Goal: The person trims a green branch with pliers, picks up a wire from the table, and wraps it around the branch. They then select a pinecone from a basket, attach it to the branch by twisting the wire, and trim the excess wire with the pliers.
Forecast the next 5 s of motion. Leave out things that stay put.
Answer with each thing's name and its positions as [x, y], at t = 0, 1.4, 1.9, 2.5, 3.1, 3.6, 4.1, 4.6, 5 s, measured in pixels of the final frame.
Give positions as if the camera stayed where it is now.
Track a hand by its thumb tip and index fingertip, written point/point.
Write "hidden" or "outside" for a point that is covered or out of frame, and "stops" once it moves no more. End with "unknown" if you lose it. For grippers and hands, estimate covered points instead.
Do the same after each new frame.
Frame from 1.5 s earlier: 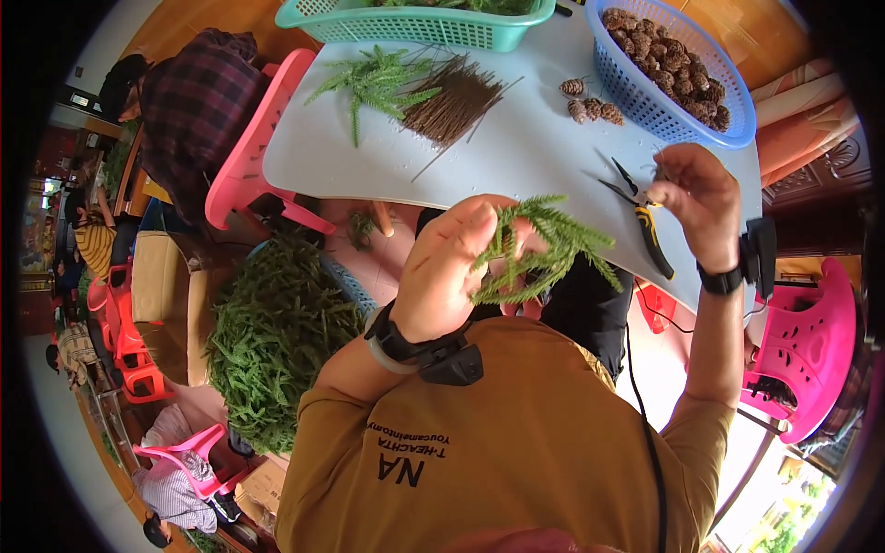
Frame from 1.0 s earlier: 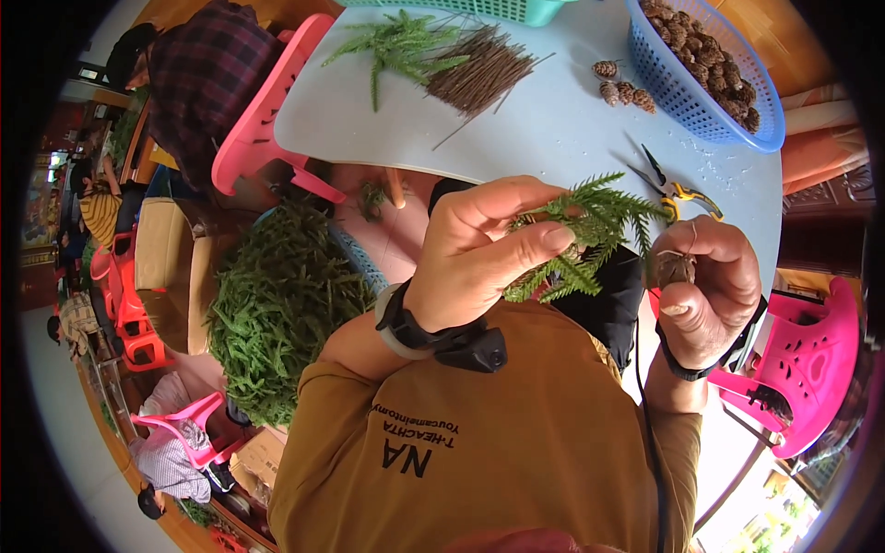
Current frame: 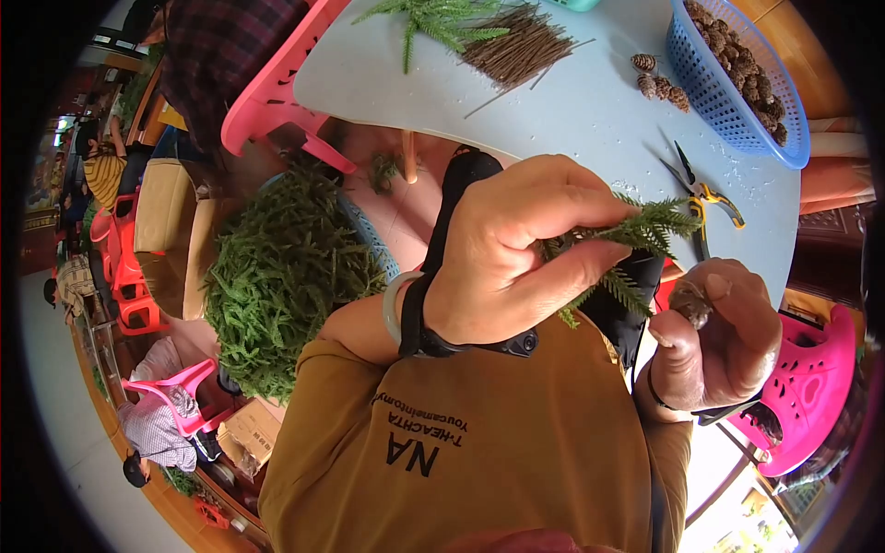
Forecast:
green fir sprig wreath: [615, 246] [575, 218] [561, 191] [565, 174] [551, 171] [541, 175] [516, 175] [522, 171] [559, 184]
small wired pinecone: [689, 304] [612, 243] [603, 216] [608, 201] [590, 191] [570, 203] [548, 200] [544, 206] [554, 208]
left hand: [593, 253]/[624, 208] [570, 241]/[574, 215] [553, 210]/[567, 191] [559, 188]/[574, 172] [565, 179]/[562, 161] [554, 190]/[552, 178] [539, 187]/[527, 175] [545, 178]/[529, 164] [558, 193]/[547, 181]
right hand: [634, 330]/[715, 287] [577, 261]/[624, 217] [578, 236]/[610, 163] [579, 223]/[615, 147] [569, 207]/[589, 150] [549, 213]/[569, 156] [527, 216]/[550, 158] [533, 231]/[565, 160] [682, 221]/[711, 187]

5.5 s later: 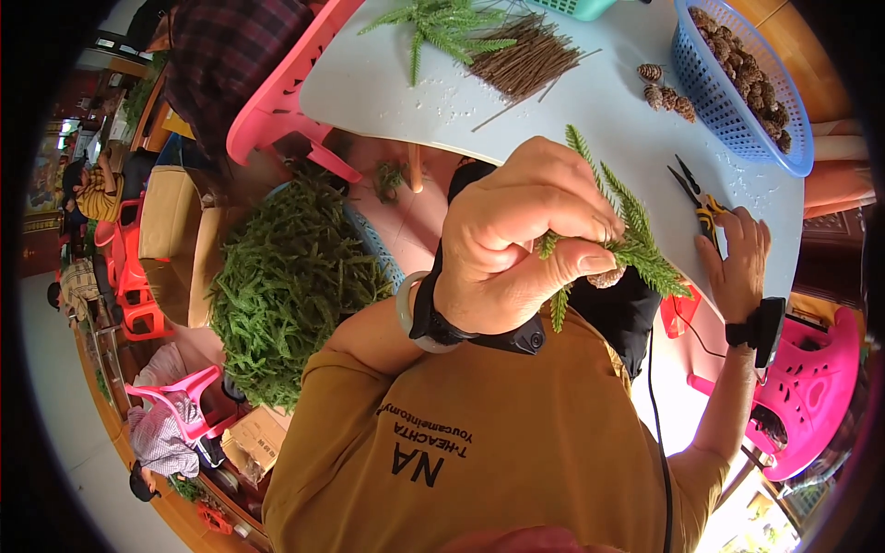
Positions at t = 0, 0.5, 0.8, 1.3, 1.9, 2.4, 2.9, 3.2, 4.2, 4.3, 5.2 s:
green fir sprig wreath: [619, 242] [635, 260] [649, 268] [660, 284] [649, 277] [618, 277] [603, 311] [594, 332] [553, 171] [581, 213] [570, 221]
small wired pinecone: [604, 274] [616, 293] [629, 296] [640, 310] [633, 298] [603, 285] [588, 318] [574, 341] hidden hidden hidden
yellow and black pliers: [705, 209] [716, 242] [704, 282] [702, 277] [700, 275] [690, 271] [682, 281] [678, 290] [667, 257] [670, 255] [658, 260]
left hand: [612, 269]/[600, 244] [622, 291]/[612, 261] [636, 291]/[625, 266] [645, 326]/[632, 282] [643, 290]/[630, 265] [614, 259]/[608, 249] [605, 299]/[602, 285] [598, 315]/[600, 304] [586, 214]/[582, 200] [593, 222]/[590, 192] [583, 232]/[578, 209]
right hand: [707, 239]/[724, 214] [726, 292]/[728, 260] [716, 348]/[727, 296] [721, 337]/[729, 293] [716, 330]/[730, 285] [699, 320]/[722, 282] [700, 325]/[707, 283] [695, 327]/[698, 287] [665, 321]/[688, 282] [669, 322]/[689, 282] [654, 326]/[673, 288]

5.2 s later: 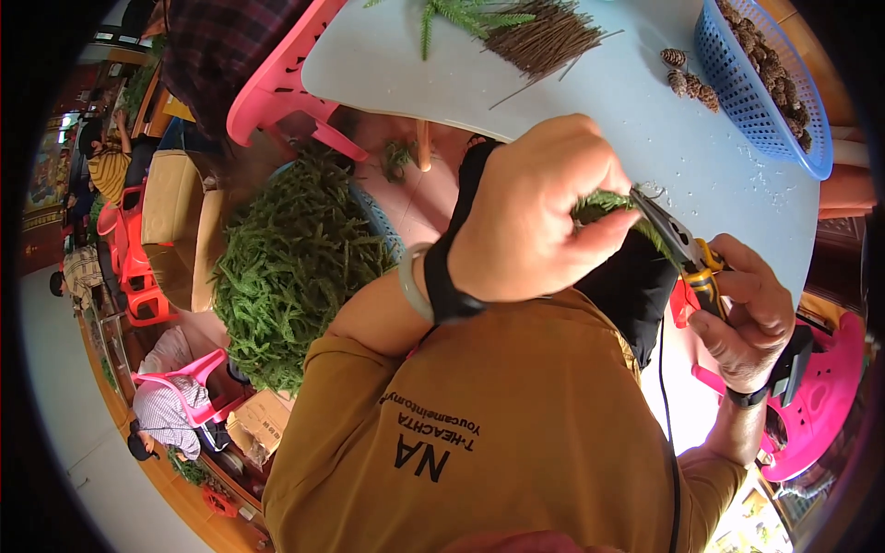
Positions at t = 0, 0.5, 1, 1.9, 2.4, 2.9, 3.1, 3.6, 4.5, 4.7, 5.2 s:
green fir sprig wreath: [606, 210] [601, 177] [594, 234] [579, 216] [592, 219] [583, 270] [573, 258] [592, 221] [587, 279] [583, 282] [593, 282]
yellow and black pliers: [689, 256] [667, 249] [686, 267] [671, 249] [671, 255] [672, 272] [663, 266] [659, 258] [676, 270] [679, 265] [689, 263]
left hand: [618, 223]/[617, 197] [606, 173]/[607, 161] [632, 241]/[626, 212] [610, 228]/[606, 207] [607, 220]/[616, 178] [622, 247]/[640, 194] [602, 256]/[617, 214] [607, 205]/[602, 191] [618, 266]/[616, 243] [614, 275]/[609, 242] [625, 273]/[630, 238]
right hand: [687, 331]/[708, 289] [663, 315]/[678, 278] [685, 334]/[702, 292] [662, 317]/[684, 280] [661, 326]/[680, 282] [668, 348]/[679, 301] [659, 341]/[675, 297] [654, 332]/[669, 288] [674, 331]/[690, 284] [678, 325]/[697, 278] [683, 315]/[705, 273]

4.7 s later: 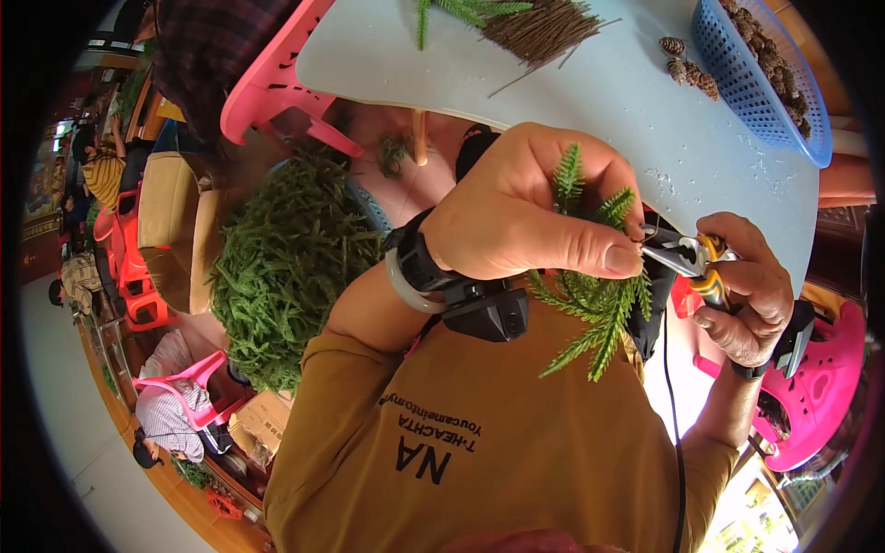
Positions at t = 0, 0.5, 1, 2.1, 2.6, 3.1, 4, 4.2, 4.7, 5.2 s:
green fir sprig wreath: [595, 279] [606, 279] [628, 233] [629, 269] [617, 275] [607, 275] [608, 270] [607, 270] [611, 261] [612, 206]
yellow and black pliers: [694, 259] [705, 257] [697, 244] [701, 262] [733, 267] [731, 263] [724, 262] [725, 261] [723, 255] [705, 239]
left hand: [630, 272]/[622, 233] [642, 269]/[647, 229] [645, 230]/[629, 193] [656, 260]/[640, 226] [653, 260]/[635, 235] [644, 256]/[628, 232] [638, 262]/[621, 229] [636, 264]/[622, 229] [638, 257]/[624, 218] [638, 223]/[642, 163]
right hand: [693, 324]/[713, 273] [699, 313]/[722, 267] [699, 316]/[711, 270] [710, 342]/[714, 292] [722, 309]/[751, 283] [737, 287]/[759, 284] [728, 288]/[752, 286] [724, 288]/[754, 282] [721, 280]/[751, 272] [698, 303]/[729, 266]

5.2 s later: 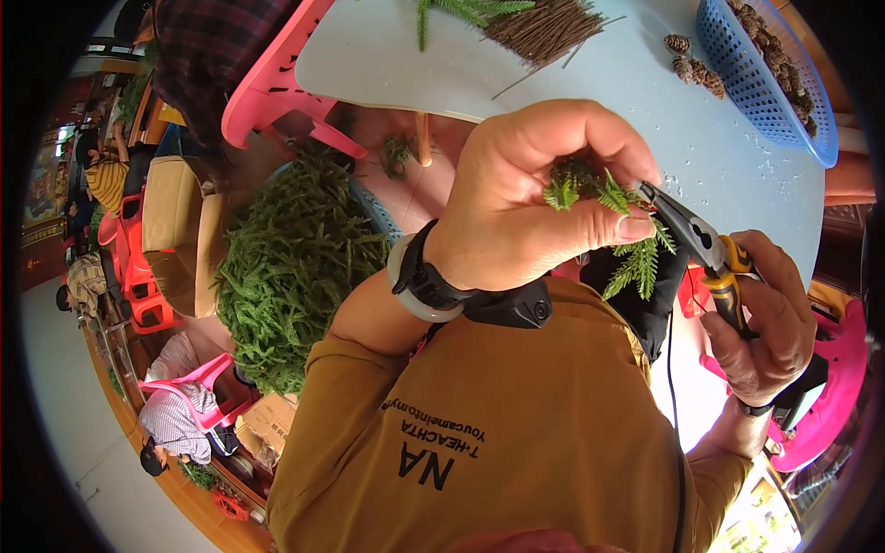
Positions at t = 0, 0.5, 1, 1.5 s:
left hand: [639, 239]/[644, 175] [632, 214]/[629, 181] [644, 237]/[638, 199] [641, 245]/[626, 209]
right hand: [702, 317]/[735, 280] [718, 335]/[736, 286] [710, 340]/[729, 286] [696, 320]/[721, 276]

